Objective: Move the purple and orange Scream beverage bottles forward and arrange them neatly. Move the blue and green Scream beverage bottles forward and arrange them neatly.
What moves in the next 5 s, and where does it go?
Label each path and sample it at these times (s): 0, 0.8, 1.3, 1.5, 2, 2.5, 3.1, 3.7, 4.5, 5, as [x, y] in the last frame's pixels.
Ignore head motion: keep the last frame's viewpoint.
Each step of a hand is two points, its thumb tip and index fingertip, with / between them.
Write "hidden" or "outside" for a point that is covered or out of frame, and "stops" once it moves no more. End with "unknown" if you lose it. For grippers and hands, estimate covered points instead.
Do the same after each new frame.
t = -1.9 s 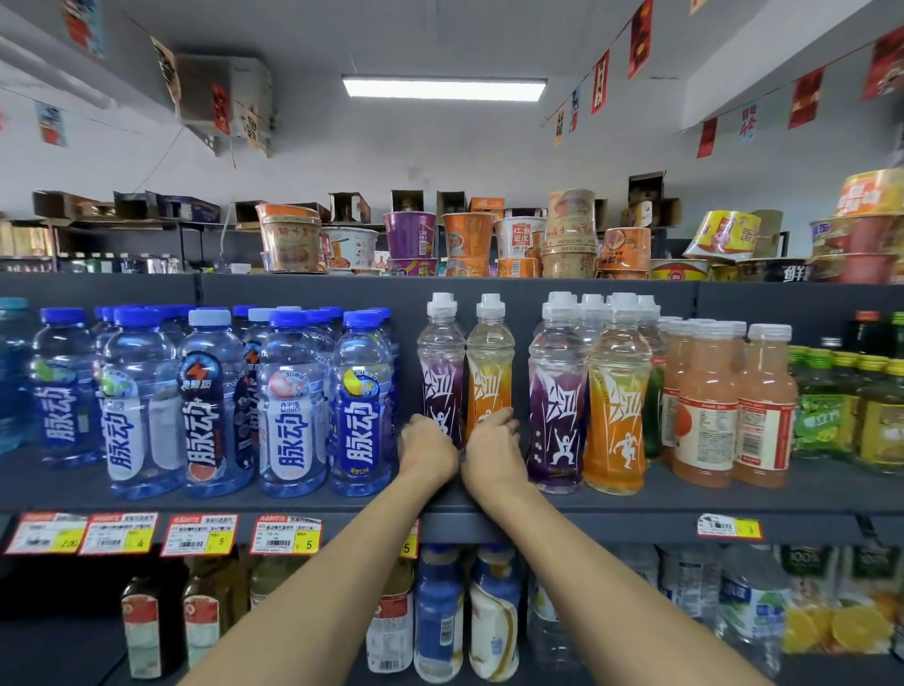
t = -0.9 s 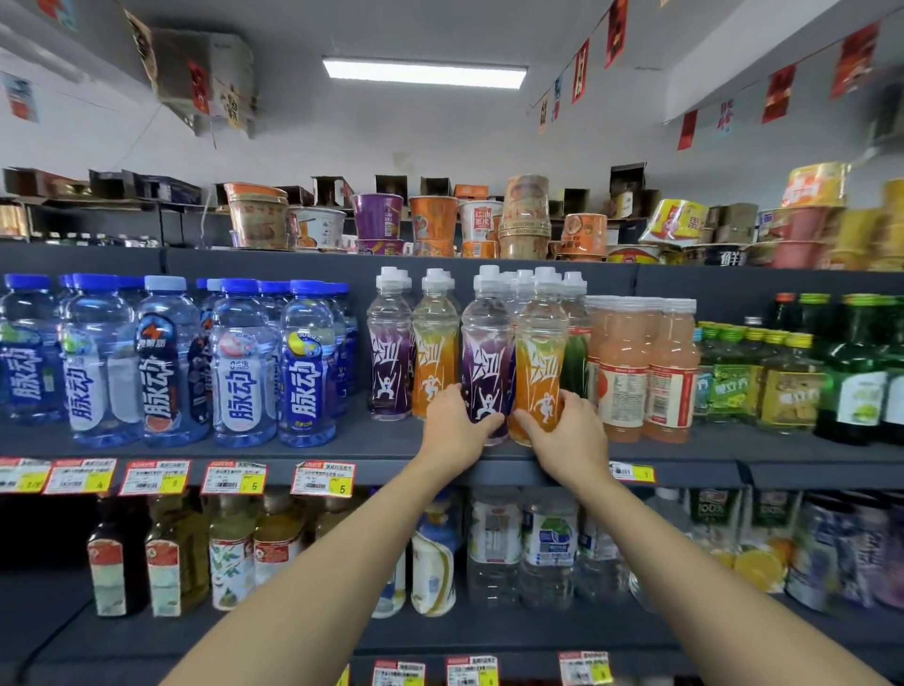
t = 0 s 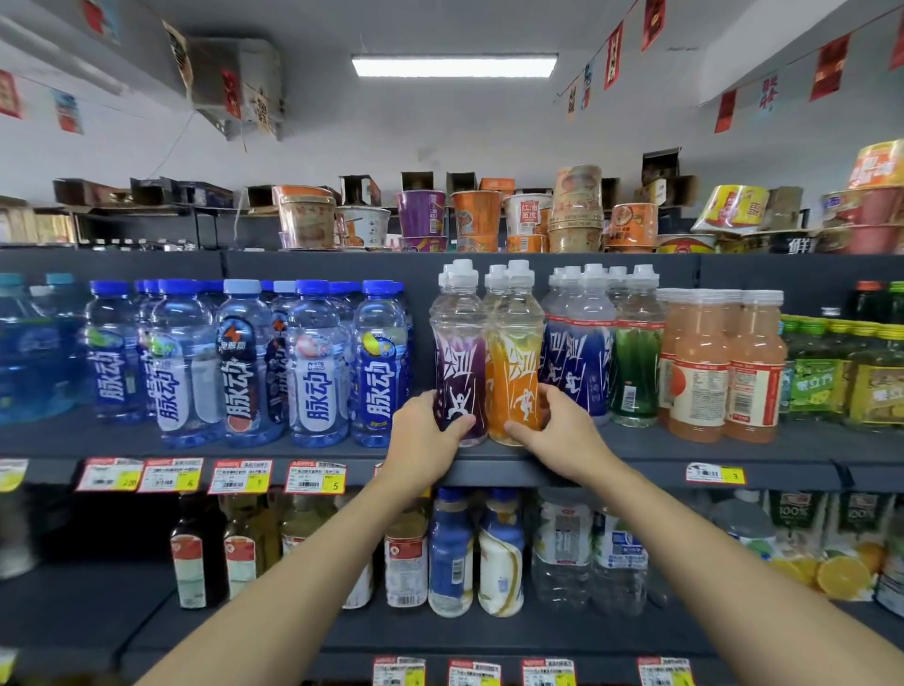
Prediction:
purple Scream bottle: [459, 361] [458, 359] [460, 358] [461, 357] [456, 357] [448, 351] [598, 336] stops
orange Scream bottle: [516, 359] [518, 359] [517, 358] [517, 357] [512, 359] [510, 358] [534, 367] stops
left hand: [470, 415]/[450, 399] [476, 436]/[443, 407] [476, 442]/[445, 412] [477, 442]/[446, 414] [473, 434]/[438, 411] [473, 433]/[434, 379] [607, 383]/[603, 339] [617, 357]/[597, 270] [618, 358]/[601, 258] [639, 361]/[617, 249]
right hand: [502, 423]/[529, 386] [507, 445]/[528, 401] [507, 445]/[524, 405] [505, 445]/[524, 405] [501, 443]/[517, 405] [497, 442]/[519, 402] [643, 368]/[648, 346] [621, 337]/[630, 253] [627, 333]/[628, 262] [631, 323]/[638, 258]

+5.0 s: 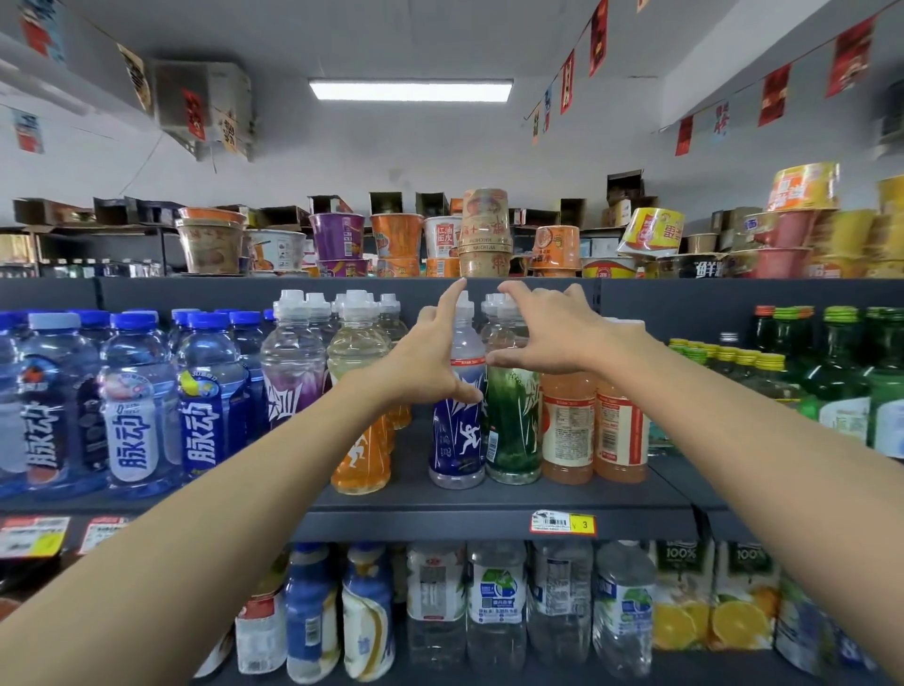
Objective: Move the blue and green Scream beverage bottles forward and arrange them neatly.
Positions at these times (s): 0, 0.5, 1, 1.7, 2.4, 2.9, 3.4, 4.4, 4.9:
blue Scream bottle: [459, 399] [452, 401] [448, 402] [428, 398] stops
left hand: [488, 398]/[466, 278] [467, 399]/[458, 287] [469, 403]/[454, 278] [455, 390]/[435, 282] [460, 292]/[462, 291] [469, 295]/[453, 291] [469, 300]/[452, 292] [463, 309]/[463, 295] [461, 312]/[464, 298]
right hand: [484, 357]/[500, 286] [480, 356]/[509, 294] [492, 392]/[501, 283] [473, 352]/[497, 284] [493, 274]/[497, 283] [498, 295]/[493, 295] [486, 305]/[495, 299] [489, 313]/[491, 295] [488, 316]/[483, 301]

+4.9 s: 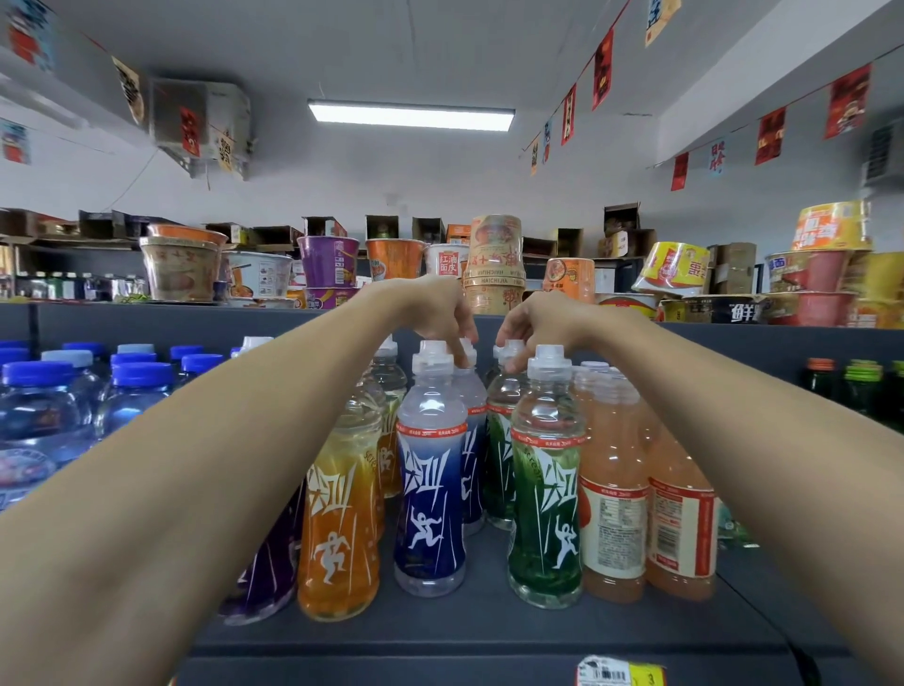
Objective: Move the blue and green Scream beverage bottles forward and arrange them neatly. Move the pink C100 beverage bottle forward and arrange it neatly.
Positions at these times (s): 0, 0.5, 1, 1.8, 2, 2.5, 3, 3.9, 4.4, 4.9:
blue Scream bottle: [431, 478] [431, 478] [431, 478] [432, 468] [440, 480] [450, 486] [453, 491] [451, 477] stops
green Scream bottle: [547, 484] [547, 484] [547, 484] [546, 479] [547, 485] [541, 484] [537, 486] [533, 472] [530, 472] [536, 480]
left hand: [473, 362]/[475, 344] [472, 365]/[469, 354] [482, 356]/[469, 350] [471, 383]/[456, 357] [484, 382]/[466, 357] [498, 383]/[476, 352] [506, 490]/[424, 362] [473, 629]/[421, 482] [474, 628]/[425, 479] [470, 622]/[430, 485]
right hand: [505, 367]/[498, 348] [497, 370]/[492, 356] [498, 371]/[489, 351] [515, 357]/[527, 373] [514, 358]/[523, 369] [509, 354]/[520, 367] [519, 392]/[550, 333] [514, 620]/[553, 513] [509, 617]/[558, 518] [507, 619]/[554, 541]

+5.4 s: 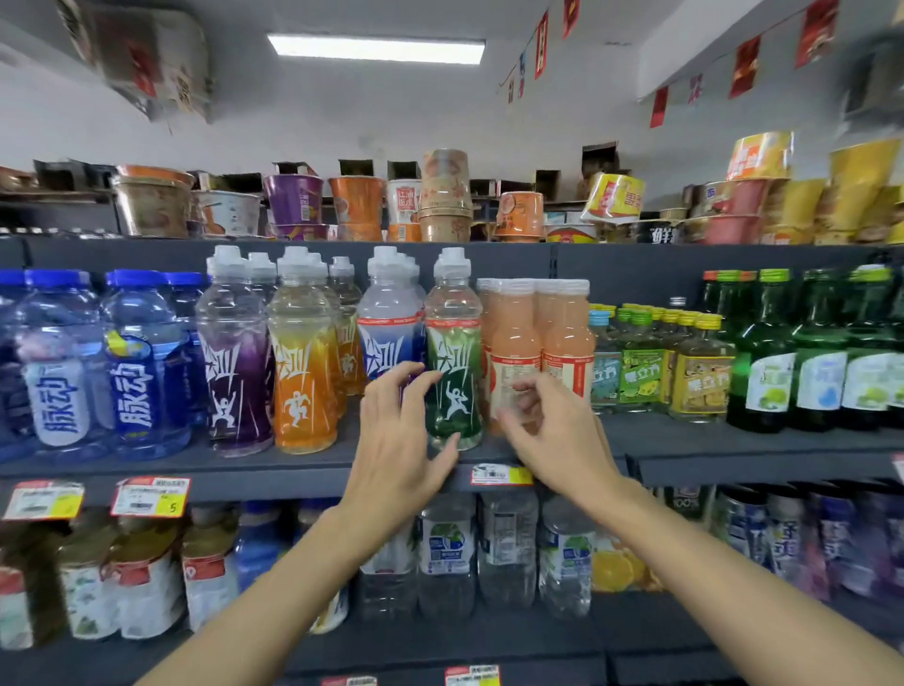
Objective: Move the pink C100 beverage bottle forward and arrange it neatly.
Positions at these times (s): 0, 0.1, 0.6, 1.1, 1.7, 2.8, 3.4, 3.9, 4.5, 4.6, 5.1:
pink C100 bottle: [514, 358] [514, 358] [526, 360] [584, 364] [633, 366] [639, 362] [632, 360] [635, 359] [631, 368] stops
pink C100 bottle: [568, 355] [568, 355] [578, 360] [658, 363] [715, 365] [756, 362] [763, 360] [800, 360] [785, 340] stops
pink C100 bottle: hidden hidden hidden hidden [567, 347] [567, 347] [567, 347] [567, 347] [556, 355] stops
left hand: [455, 435]/[431, 371] [497, 429]/[485, 376] [545, 413]/[501, 367] [613, 416]/[566, 365] [659, 422]/[611, 377] [658, 412]/[613, 377] [645, 408]/[619, 387] [634, 391]/[602, 375] [535, 335]/[530, 261] [532, 336]/[522, 275] [524, 296]/[518, 274]
right hand: [499, 409]/[512, 389] [542, 397]/[554, 381] [552, 405]/[578, 384] [614, 409]/[649, 379] [667, 419]/[684, 383] [685, 413]/[710, 392] [667, 411]/[702, 400] [668, 400]/[698, 406] [574, 316]/[564, 286] [561, 304]/[557, 266] [548, 294]/[549, 272]

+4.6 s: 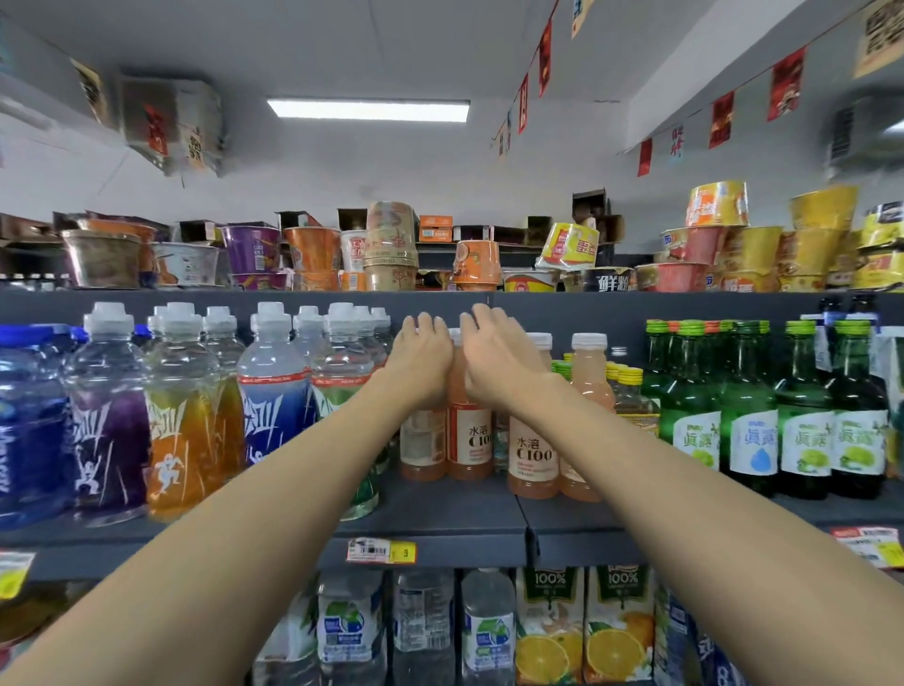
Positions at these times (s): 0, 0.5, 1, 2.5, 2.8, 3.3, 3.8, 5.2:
pink C100 bottle: [422, 414] [422, 410] [427, 421] [433, 432] [436, 433] [524, 442] [552, 436] [552, 447]
pink C100 bottle: [469, 410] [470, 409] [482, 423] [487, 428] [491, 431] [586, 440] [615, 438] [613, 456]
left hand: [443, 391]/[434, 327] [434, 349]/[431, 326] [432, 346]/[447, 327] [455, 390]/[450, 328] [460, 381]/[452, 333] [554, 383]/[540, 334] [585, 388]/[562, 328] [447, 324]/[449, 293]
right hand: [467, 358]/[465, 319] [459, 347]/[464, 324] [464, 335]/[474, 330] [467, 375]/[469, 324] [474, 368]/[473, 324] [571, 370]/[553, 334] [591, 404]/[581, 324] [491, 348]/[487, 299]

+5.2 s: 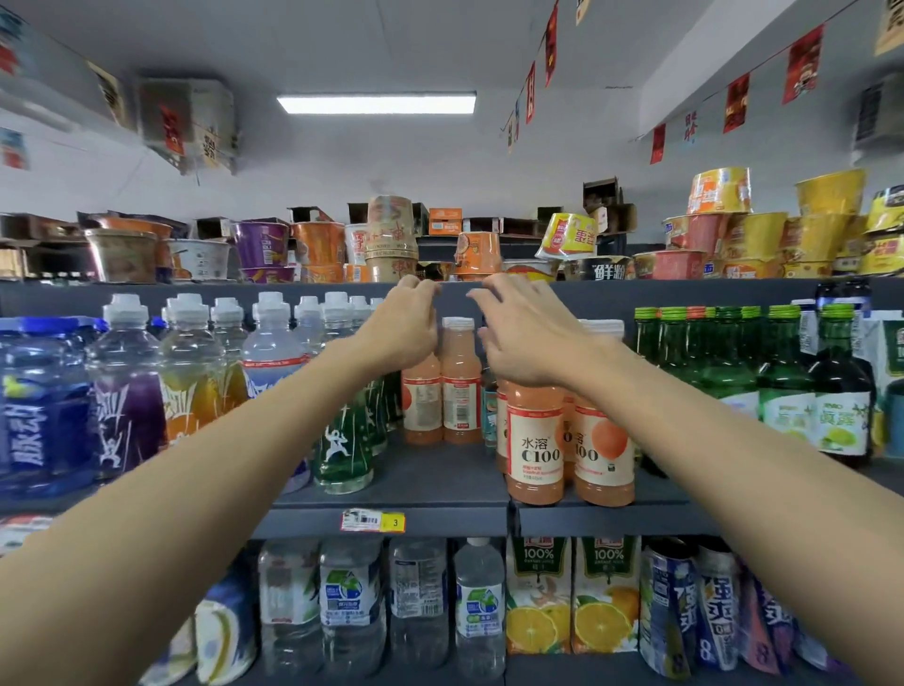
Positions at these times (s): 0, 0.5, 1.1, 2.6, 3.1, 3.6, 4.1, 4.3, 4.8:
pink C100 bottle: [422, 388] [415, 382] [414, 383] [404, 394] [406, 390] stops
left hand: [434, 311]/[437, 282] [406, 367]/[418, 326] [433, 335]/[428, 311] [407, 373]/[415, 338] [414, 370]/[432, 339] [424, 368]/[430, 340] [414, 376]/[418, 331] [422, 379]/[417, 336] [413, 362]/[412, 335]
right hand: [474, 333]/[471, 287] [455, 350]/[445, 325] [454, 333]/[447, 301] [455, 362]/[457, 323] [446, 365]/[459, 326] [443, 365]/[461, 334] [454, 363]/[458, 332] stops

